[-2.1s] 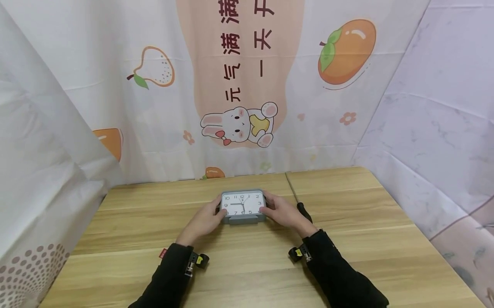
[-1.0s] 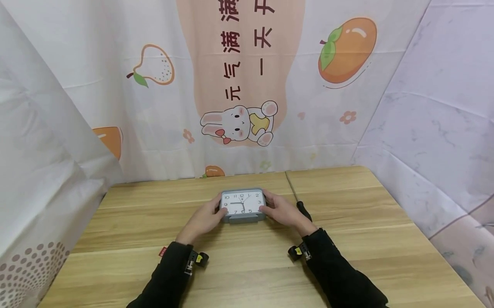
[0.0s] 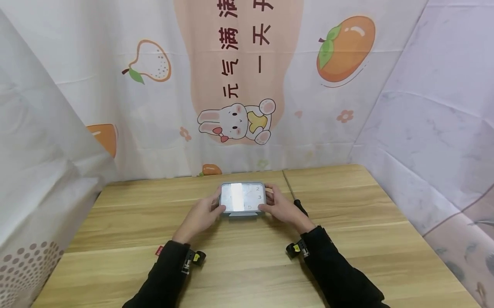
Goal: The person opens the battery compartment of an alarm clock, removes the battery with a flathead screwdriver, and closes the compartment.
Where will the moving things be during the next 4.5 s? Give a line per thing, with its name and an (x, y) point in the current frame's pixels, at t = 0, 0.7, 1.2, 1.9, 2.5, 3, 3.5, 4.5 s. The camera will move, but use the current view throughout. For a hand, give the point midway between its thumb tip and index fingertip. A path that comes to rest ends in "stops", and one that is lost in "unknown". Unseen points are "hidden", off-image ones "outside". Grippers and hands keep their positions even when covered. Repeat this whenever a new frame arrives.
right hand: (266, 195) (265, 193) (267, 193) (268, 193) (269, 194) (270, 193) (269, 184) (266, 191)

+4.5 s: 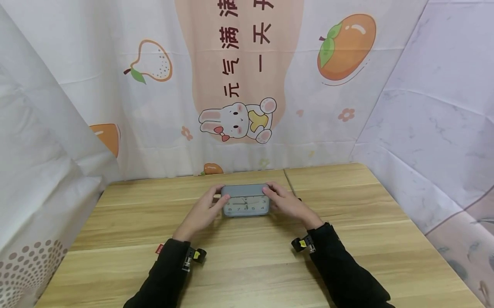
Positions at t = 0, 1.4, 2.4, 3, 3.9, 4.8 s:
gray alarm clock: (245, 200) (247, 203) (249, 209) (249, 212) stops
left hand: (231, 191) (235, 203) (237, 209) (238, 214) stops
right hand: (267, 190) (264, 197) (263, 206) (260, 213) (261, 218) (256, 210)

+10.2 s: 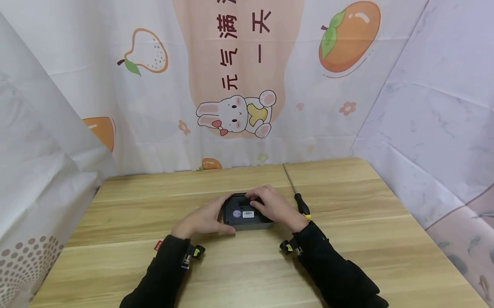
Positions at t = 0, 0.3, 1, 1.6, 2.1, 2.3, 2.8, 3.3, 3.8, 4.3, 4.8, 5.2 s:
black battery cover: (246, 201) (248, 198) (278, 183) (297, 181) (304, 186) (310, 188) (314, 191) (314, 191) (316, 195) hidden hidden hidden
right hand: (252, 202) (256, 198) (284, 182) (305, 182) (313, 186) (319, 188) (323, 191) (321, 188) (310, 185) (304, 198) (303, 211) (302, 210)

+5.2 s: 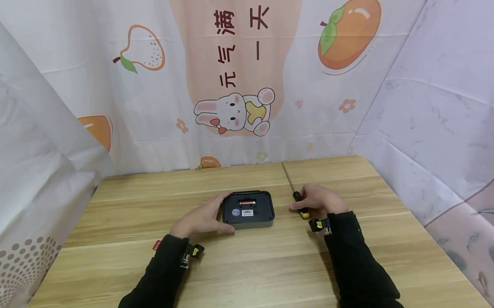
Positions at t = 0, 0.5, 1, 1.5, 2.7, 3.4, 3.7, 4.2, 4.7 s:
screwdriver with black and yellow handle: (295, 192) (294, 192) (293, 193) (294, 193) (293, 180) (296, 180) (292, 185) (285, 186) (271, 183)
right hand: (302, 208) (302, 207) (303, 205) (304, 201) (306, 186) (308, 191) (300, 195) (298, 195) (287, 186)

